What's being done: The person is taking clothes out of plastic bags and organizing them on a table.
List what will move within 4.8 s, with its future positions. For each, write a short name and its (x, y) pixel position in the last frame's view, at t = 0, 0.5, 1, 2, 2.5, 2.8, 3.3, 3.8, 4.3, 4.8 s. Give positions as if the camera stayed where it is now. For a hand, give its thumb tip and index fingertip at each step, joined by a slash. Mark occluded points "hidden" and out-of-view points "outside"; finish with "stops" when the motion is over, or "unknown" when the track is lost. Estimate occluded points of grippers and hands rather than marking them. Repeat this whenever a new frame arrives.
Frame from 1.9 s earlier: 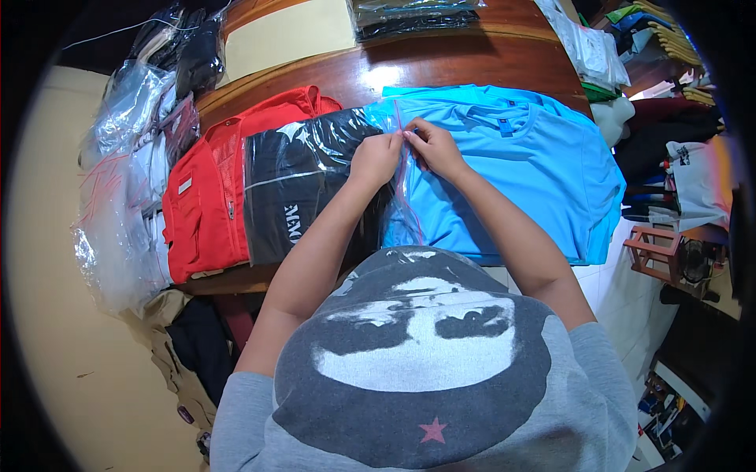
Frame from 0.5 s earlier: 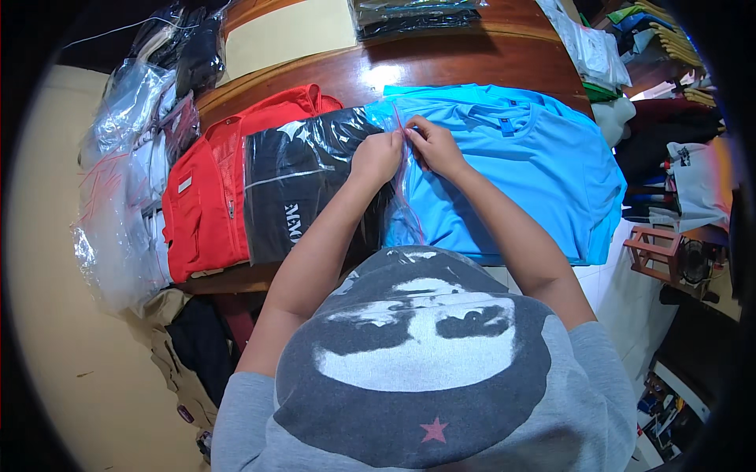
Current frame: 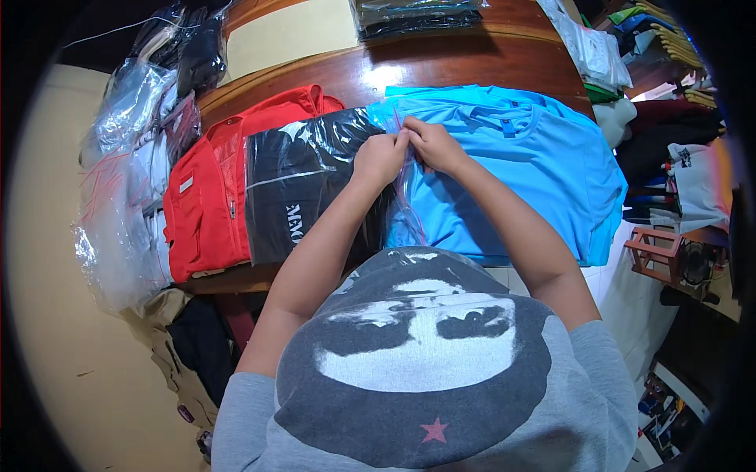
left hand: (402, 133)/(397, 148) (399, 130)/(395, 149) (398, 133)/(394, 148) (400, 136)/(393, 151) (397, 132)/(395, 148) (396, 133)/(394, 149) (398, 134)/(395, 150) (395, 130)/(395, 151) (394, 136)/(394, 150) (362, 116)/(381, 132)
right hand: (405, 130)/(405, 137) (406, 130)/(406, 139) (407, 132)/(407, 140) (405, 131)/(406, 138) (406, 131)/(406, 139) (405, 132)/(407, 141) (402, 130)/(405, 133) (403, 133)/(404, 135) (404, 132)/(406, 135) (412, 139)/(422, 136)

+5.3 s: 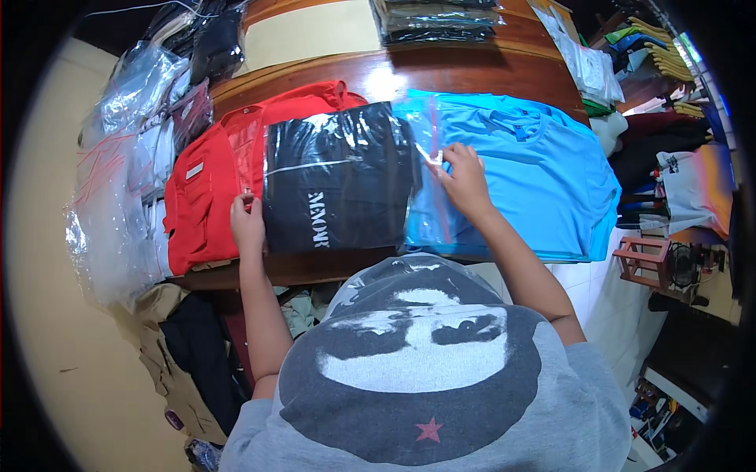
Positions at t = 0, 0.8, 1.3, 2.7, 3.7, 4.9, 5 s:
black zip-up shirt with white print: (337, 177) (343, 181) (349, 182) (349, 185) (364, 182) stops
clear plastic zip bag: (352, 175) (346, 181) (353, 182) (356, 186) (359, 184) (338, 183) (332, 184)
left hand: (255, 198)/(251, 196) (274, 183)/(278, 183) (278, 182)/(282, 182) (277, 181)/(283, 185) (260, 180)/(269, 181) (245, 175)/(247, 176) (239, 176)/(241, 177)
right hand: (432, 165)/(437, 156) (423, 159)/(431, 150) (407, 157)/(417, 162) (424, 156)/(411, 166) (436, 160)/(423, 164) (431, 160)/(417, 165) (431, 161)/(417, 166)

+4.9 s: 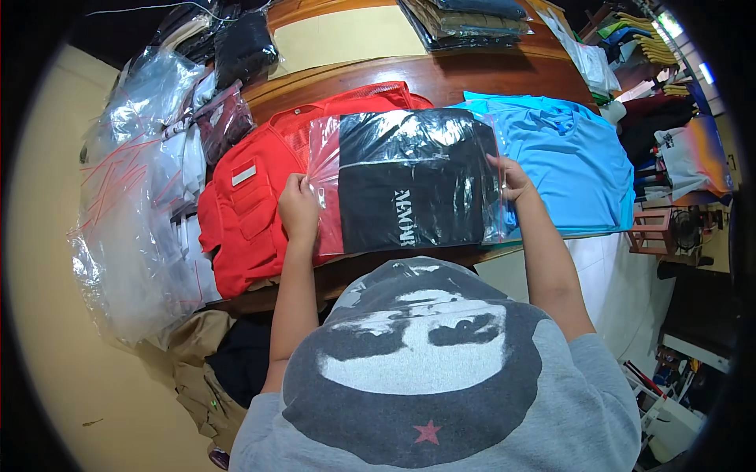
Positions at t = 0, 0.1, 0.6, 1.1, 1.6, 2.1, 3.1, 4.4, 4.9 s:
clear plastic zip bag: (408, 182) (401, 182) (389, 182) (374, 183) (362, 185) (353, 193) (335, 193) (314, 197) (302, 199)
left hand: (304, 178)/(305, 180) (297, 180)/(297, 181) (282, 183)/(283, 185) (268, 183)/(269, 186) (256, 191)/(256, 194) (245, 196)/(252, 204) (241, 198)/(240, 209) (227, 209)/(230, 213) (214, 216)/(217, 218)

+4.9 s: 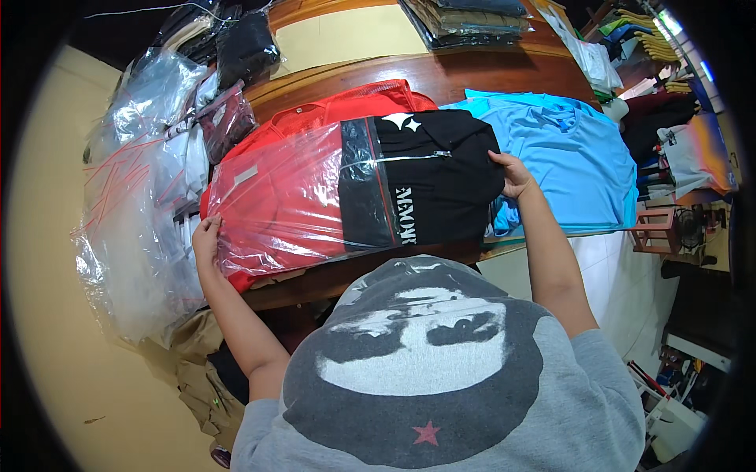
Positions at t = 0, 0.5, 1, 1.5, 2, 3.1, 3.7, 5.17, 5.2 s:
black zip-up shirt with white print: (418, 181) (420, 176) (426, 172) (427, 171) (424, 170) (383, 164) (327, 184) (331, 173) (331, 172)
clear plastic zip bag: (305, 197) (276, 206) (218, 220) (100, 266) (126, 247) stops
left hand: (217, 215)/(220, 216) (191, 229)/(195, 235) (133, 178)/(137, 176) (76, 294)/(78, 293) (112, 304)/(115, 303) (292, 223)/(289, 179) (212, 242)/(209, 227) (230, 258)/(221, 253) (227, 256)/(219, 253)
right hand: (490, 151)/(474, 156) (490, 150)/(473, 154) (498, 153)/(483, 155) (498, 150)/(485, 153) (496, 148)/(482, 151) (310, 126)/(304, 113) (358, 229)/(345, 236) (357, 204)/(350, 177) (349, 235)/(342, 202)

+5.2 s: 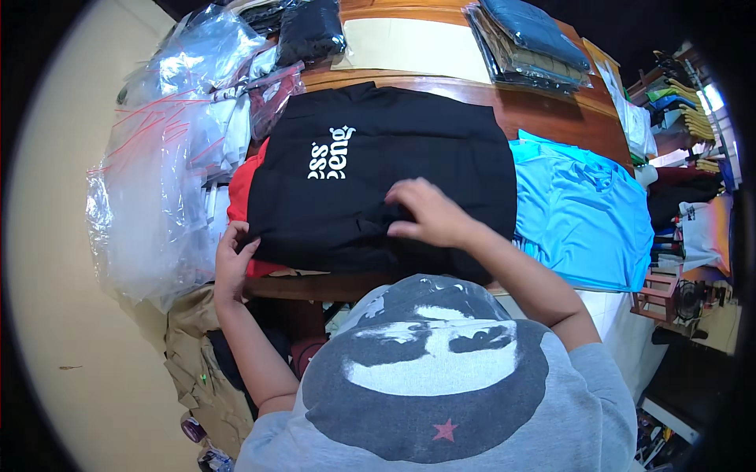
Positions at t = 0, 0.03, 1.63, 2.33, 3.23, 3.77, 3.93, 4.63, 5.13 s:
black zip-up shirt with white print: (380, 179) (381, 179) (494, 106) (380, 100) (377, 181) (375, 198) stops
left hand: (259, 240)/(251, 234) (258, 238)/(250, 233) (394, 130)/(402, 131) (169, 79)/(150, 76) (235, 242)/(217, 235) (249, 264)/(235, 251) (258, 236)/(233, 207) (328, 203)/(308, 181) (372, 199)/(368, 173)
right hand: (403, 217)/(402, 189) (389, 246)/(388, 212) (678, 138)/(667, 128) (599, 54)/(584, 52) (510, 210)/(516, 219) (501, 245)/(509, 248) (515, 222)/(522, 216) (426, 217)/(435, 182) (428, 213)/(434, 181)

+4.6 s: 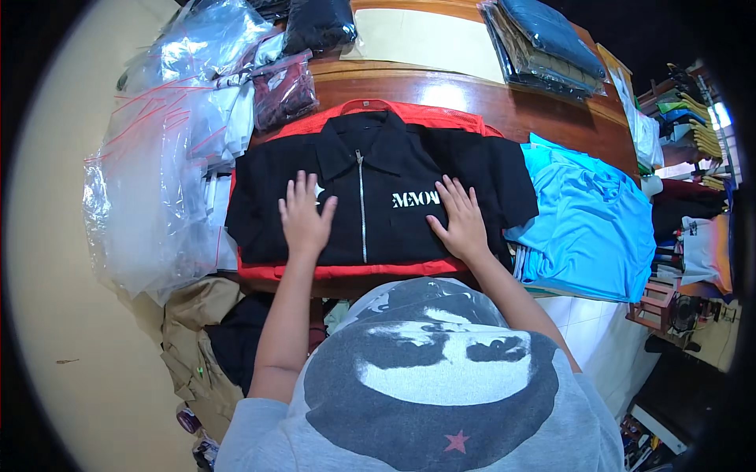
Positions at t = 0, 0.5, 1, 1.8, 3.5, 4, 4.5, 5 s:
left hand: (331, 199)/(311, 176) (376, 197)/(373, 170) (351, 177)/(340, 149) (348, 173)/(340, 148) (351, 173)/(352, 149) (349, 170)/(349, 148) (357, 187)/(346, 163) (366, 220)/(347, 203)

